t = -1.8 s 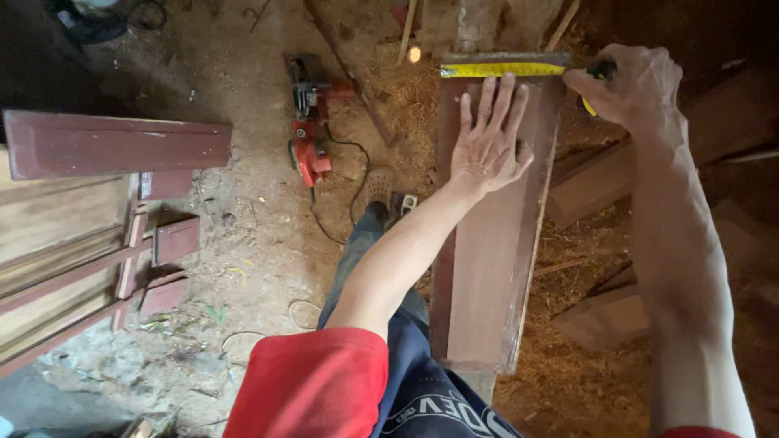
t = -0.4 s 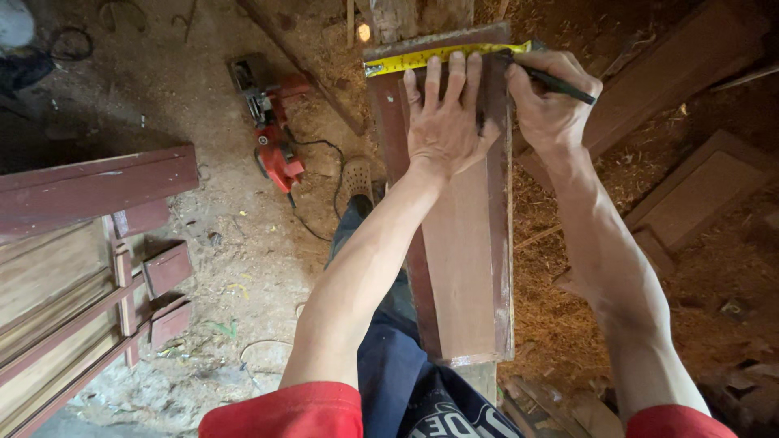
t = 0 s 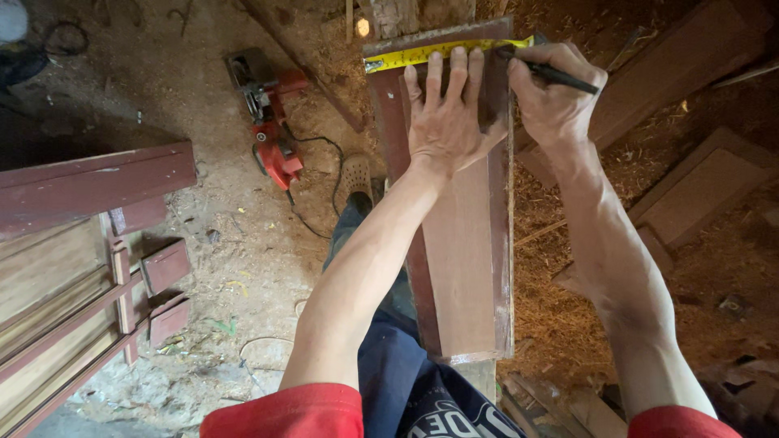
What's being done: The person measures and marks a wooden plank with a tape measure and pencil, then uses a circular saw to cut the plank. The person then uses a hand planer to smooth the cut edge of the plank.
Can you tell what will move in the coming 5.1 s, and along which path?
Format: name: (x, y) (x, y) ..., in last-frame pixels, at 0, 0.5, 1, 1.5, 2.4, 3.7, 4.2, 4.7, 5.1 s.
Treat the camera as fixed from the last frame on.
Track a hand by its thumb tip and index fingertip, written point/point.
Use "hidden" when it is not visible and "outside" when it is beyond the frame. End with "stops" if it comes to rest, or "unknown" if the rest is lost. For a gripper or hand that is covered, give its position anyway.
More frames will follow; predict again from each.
yellow and black tape measure: (517, 45) (520, 48) (534, 70) (520, 128) (365, 239) (407, 115) stops
black pencil: (550, 73) (561, 75) (615, 74) hidden hidden (335, 212) (396, 354) (454, 377) (454, 363)
long reddish wooden strip: (302, 64) (302, 64) (302, 64) (302, 64) (302, 64) (293, 127) (343, 291) (383, 276) (390, 267)
left hand: (504, 118)/(473, 52) (502, 121)/(476, 55) (501, 125)/(473, 60) (456, 141)/(431, 101) (342, 240)/(338, 233) (316, 225)/(314, 220) (353, 271)/(348, 248) (393, 249)/(383, 232) (394, 251)/(375, 228)
right hand: (522, 60)/(526, 55) (527, 65)/(529, 57) (601, 34)/(597, 14) (511, 141)/(528, 128) (359, 222)/(373, 224) (325, 204)/(329, 202) (385, 345)/(397, 334) (451, 358)/(463, 354) (454, 348)/(461, 342)

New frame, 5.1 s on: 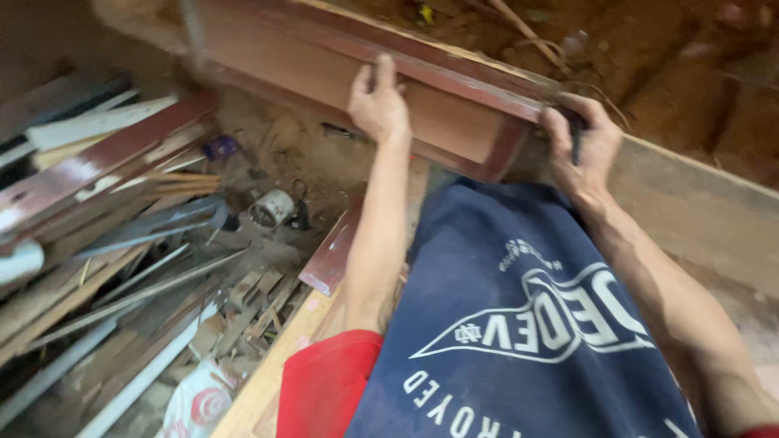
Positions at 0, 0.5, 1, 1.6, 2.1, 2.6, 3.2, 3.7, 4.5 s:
black pencil: (575, 136) (584, 157) (585, 165) (601, 166) (604, 161) (611, 162) (504, 78) (469, 80) (585, 123)
long reddish wooden strip: (365, 51) (390, 63) (391, 67) (418, 60) (401, 49) (407, 49) (396, 43) (395, 53) (394, 53)
left hand: (385, 56)/(372, 63) (392, 54)/(387, 61) (394, 60)/(388, 65) (413, 52)/(401, 57) (404, 54)/(396, 59) (408, 48)/(402, 54) (411, 47)/(407, 57) (408, 53)/(408, 66) (409, 56)/(406, 71)
right hand: (554, 115)/(562, 104) (553, 130)/(558, 128) (550, 134)/(557, 134) (569, 136)/(574, 133) (568, 131)/(576, 128) (572, 127)/(579, 126) (489, 74)/(485, 63) (446, 83)/(456, 74) (566, 121)/(569, 111)

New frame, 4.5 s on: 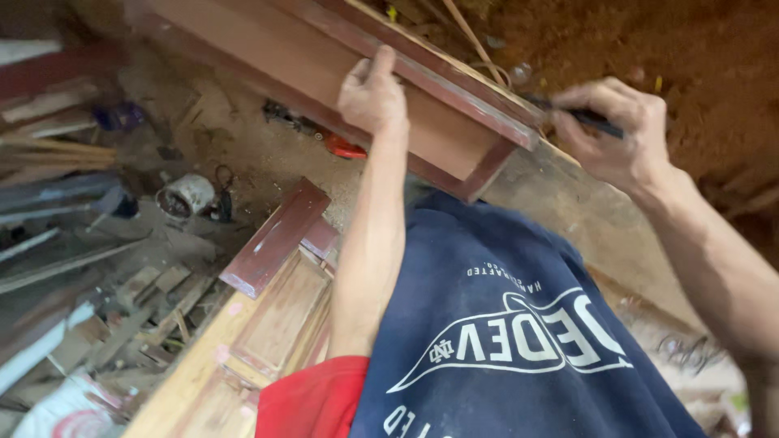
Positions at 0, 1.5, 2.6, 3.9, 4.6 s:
black pencil: (582, 117) (353, 19) hidden hidden hidden
long reddish wooden strip: (371, 46) (402, 73) (341, 140) (343, 103) (322, 105)
left hand: (386, 48)/(382, 64) (396, 68)/(390, 81) (353, 158)/(352, 153) (342, 294)/(344, 292) (322, 242)/(324, 240)
right hand: (562, 115)/(564, 105) (345, 25)/(361, 28) (502, 220)/(511, 207) (355, 144)/(346, 124) (322, 185)/(311, 180)

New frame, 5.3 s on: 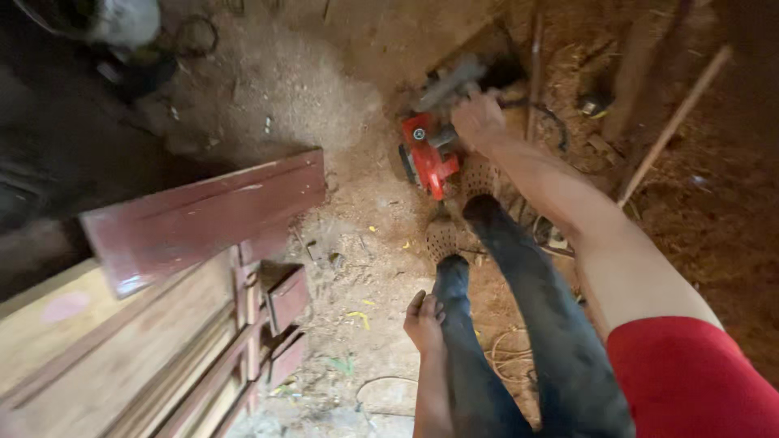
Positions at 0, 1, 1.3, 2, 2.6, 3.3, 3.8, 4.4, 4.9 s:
red and grey circular saw: (472, 83) outside outside outside outside outside outside outside outside
left hand: (431, 299)/(426, 294) (661, 250)/(629, 214) outside/(749, 209) outside (766, 285)/(772, 225) outside (775, 305)/outside outside (776, 301)/outside
right hand: (468, 130)/(467, 122) outside outside outside outside outside outside outside outside

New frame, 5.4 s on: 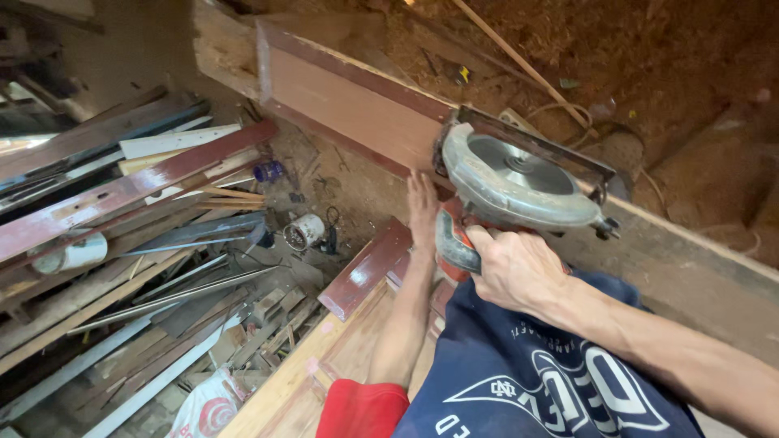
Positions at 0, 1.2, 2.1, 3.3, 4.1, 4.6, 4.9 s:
red and grey circular saw: (511, 192) (481, 171) (463, 167) (423, 134) (393, 124) (352, 106) (370, 98)
left hand: (459, 202)/(435, 172) (431, 187)/(372, 150) (420, 187)/(377, 159) (425, 188)/(393, 157) (434, 189)/(391, 157) (432, 191)/(385, 158) (431, 192)/(380, 159)
right hand: (478, 270)/(475, 238) (454, 245)/(443, 214) (431, 245)/(428, 214) (387, 208)/(388, 187) (351, 198)/(359, 174) (319, 185)/(324, 164) (327, 174)/(336, 146)

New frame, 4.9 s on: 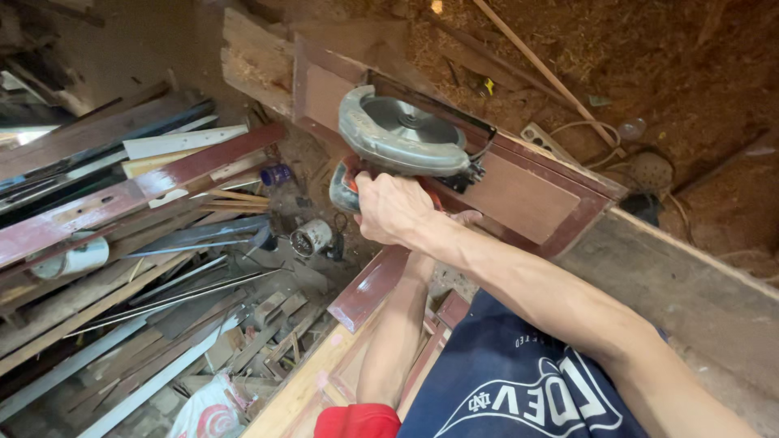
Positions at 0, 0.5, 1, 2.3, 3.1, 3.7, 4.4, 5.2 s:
red and grey circular saw: (402, 144) (382, 134) (354, 138) (331, 119) (305, 78) (286, 97) (520, 178) (422, 390)
left hand: (456, 225)/(406, 192) (461, 219)/(407, 185) (474, 230)/(406, 191) (482, 233)/(413, 195) (470, 232)/(429, 199) (476, 232)/(440, 200) (420, 259)/(416, 253) (429, 379)/(427, 375)
right hand: (359, 216)/(367, 188) (340, 203)/(351, 183) (319, 204)/(325, 184) (303, 181)/(301, 162) (275, 139)/(272, 120) (258, 145)/(255, 129) (519, 219)/(522, 188) (445, 420)/(441, 393)

